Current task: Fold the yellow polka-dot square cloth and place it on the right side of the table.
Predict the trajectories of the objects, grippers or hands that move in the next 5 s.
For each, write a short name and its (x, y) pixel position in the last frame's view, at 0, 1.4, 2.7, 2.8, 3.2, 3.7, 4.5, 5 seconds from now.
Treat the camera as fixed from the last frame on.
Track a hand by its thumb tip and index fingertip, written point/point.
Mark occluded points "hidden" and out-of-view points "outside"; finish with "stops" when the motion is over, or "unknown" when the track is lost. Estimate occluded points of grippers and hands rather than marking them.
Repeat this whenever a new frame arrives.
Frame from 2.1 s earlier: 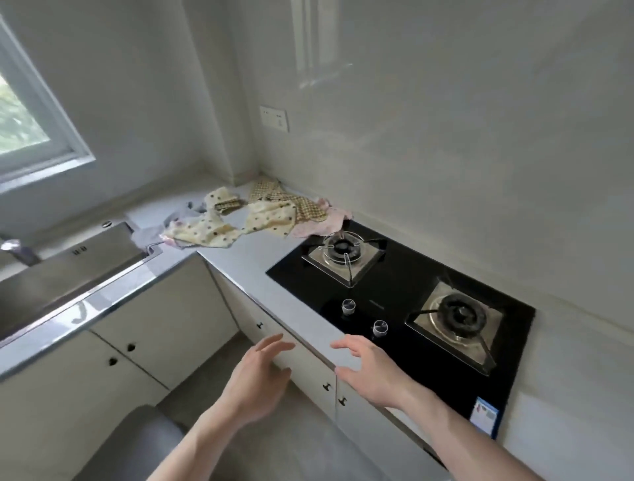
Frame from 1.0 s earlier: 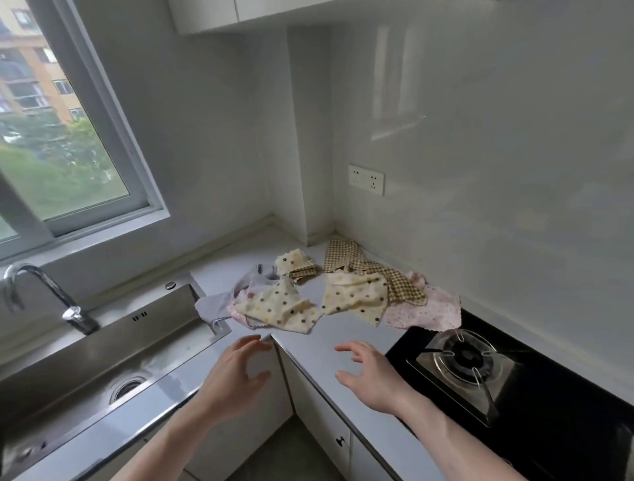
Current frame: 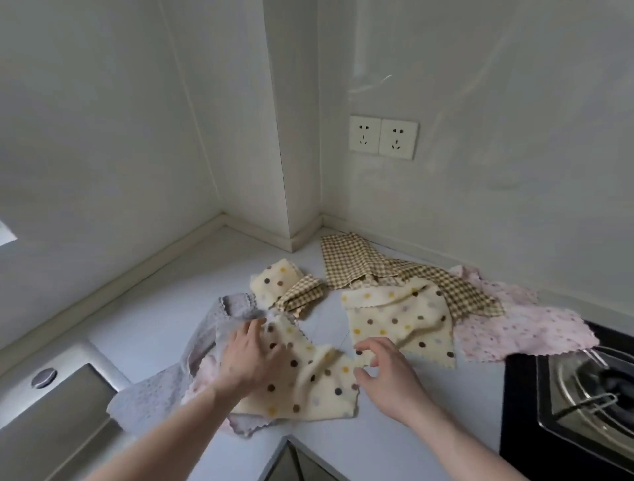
yellow polka-dot cloth: (300, 377) outside outside outside outside (406, 470) (410, 462) (430, 470)
left hand: (283, 341)/(265, 320) (248, 450)/(236, 476) (342, 426)/(322, 437) (336, 472)/(327, 464) outside (337, 441)/(334, 431) (354, 424)/(351, 407) (355, 432)/(355, 415)
right hand: (357, 369)/(353, 350) outside outside outside outside outside/(495, 480) outside outside

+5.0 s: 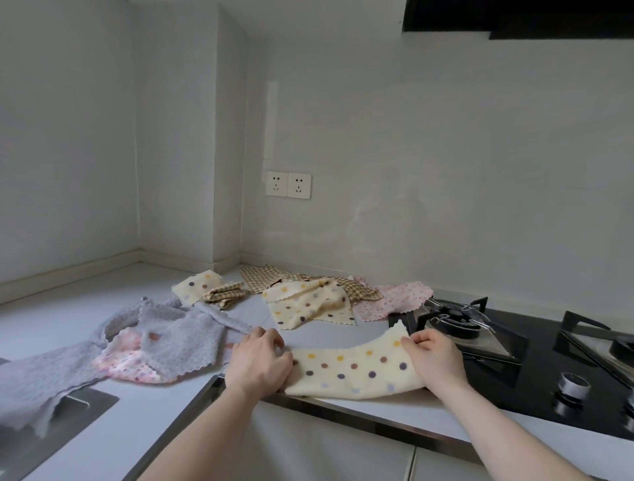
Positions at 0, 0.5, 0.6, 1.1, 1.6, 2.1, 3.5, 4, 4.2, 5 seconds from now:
yellow polka-dot cloth: (349, 371) (326, 373) (321, 375) (318, 374) (320, 377) (324, 376) (307, 372) stops
left hand: (284, 350)/(283, 345) (285, 350)/(281, 345) (284, 350)/(281, 345) (282, 343)/(280, 346) (300, 356)/(285, 349) (306, 356)/(287, 348) (305, 340)/(283, 351) (303, 352)/(291, 346) (306, 346)/(295, 353) (303, 361)/(291, 360)
right hand: (402, 341)/(406, 344) (338, 329)/(339, 330) (322, 335)/(323, 336) (333, 333)/(328, 326) (326, 362)/(339, 361) (336, 362)/(337, 347) (330, 371)/(313, 372) (324, 366)/(323, 359) (320, 369)/(319, 363) (327, 355)/(330, 371)

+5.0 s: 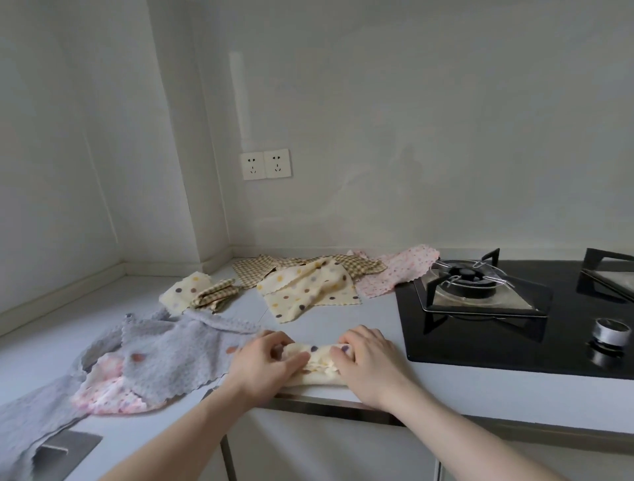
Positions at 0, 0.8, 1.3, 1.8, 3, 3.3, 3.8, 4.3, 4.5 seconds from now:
yellow polka-dot cloth: (315, 364) (317, 311) (408, 150) outside outside outside outside outside outside
left hand: (308, 353)/(296, 353) (302, 305)/(292, 305) (378, 142)/(366, 149) outside outside outside outside outside outside
right hand: (333, 342)/(340, 358) (335, 317)/(339, 312) (437, 155)/(439, 147) outside outside outside outside outside outside

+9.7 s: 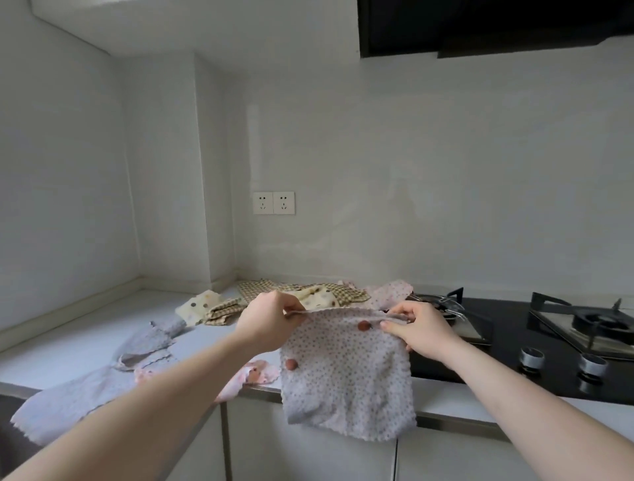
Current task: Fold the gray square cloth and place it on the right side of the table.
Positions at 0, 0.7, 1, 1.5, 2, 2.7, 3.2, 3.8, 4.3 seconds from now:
gray patterned cloth: (347, 372) (345, 358) (349, 350) (346, 369) (351, 374) (359, 371) (369, 362) (342, 364) (338, 361)
left hand: (304, 313)/(304, 314) (304, 301)/(311, 303) (310, 299)/(316, 304) (298, 355)/(303, 348) (310, 347)/(305, 346) (320, 352)/(313, 341) (320, 350)/(314, 342) (309, 348)/(314, 341) (312, 340)/(309, 345)
right hand: (379, 324)/(386, 323) (379, 305)/(383, 306) (389, 300)/(389, 300) (387, 367)/(387, 367) (391, 358)/(397, 349) (396, 353)/(403, 351) (401, 332)/(414, 320) (329, 334)/(339, 315) (347, 333)/(351, 321)

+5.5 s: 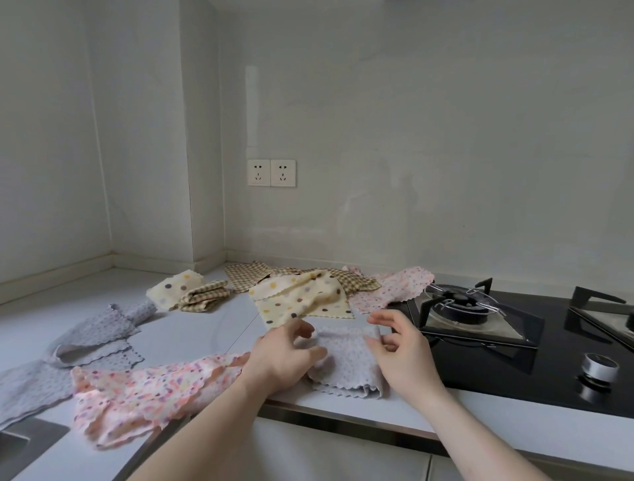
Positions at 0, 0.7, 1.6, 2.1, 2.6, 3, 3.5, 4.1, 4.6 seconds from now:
gray patterned cloth: (345, 363) (337, 364) (341, 355) (340, 354) (338, 349) (339, 350) (336, 351) (332, 348) (337, 260)
left hand: (325, 348)/(316, 331) (311, 342)/(319, 345) (324, 344)/(325, 357) (332, 356)/(319, 350) (322, 346)/(321, 344) (323, 349)/(315, 355) (317, 342)/(310, 332) (304, 337)/(307, 320) (310, 261)/(312, 239)
right hand: (370, 340)/(370, 319) (368, 347)/(353, 339) (367, 358)/(365, 361) (352, 355)/(368, 364) (345, 348)/(362, 352) (345, 349)/(364, 358) (356, 346)/(362, 333) (347, 362)/(353, 349) (357, 275)/(361, 271)

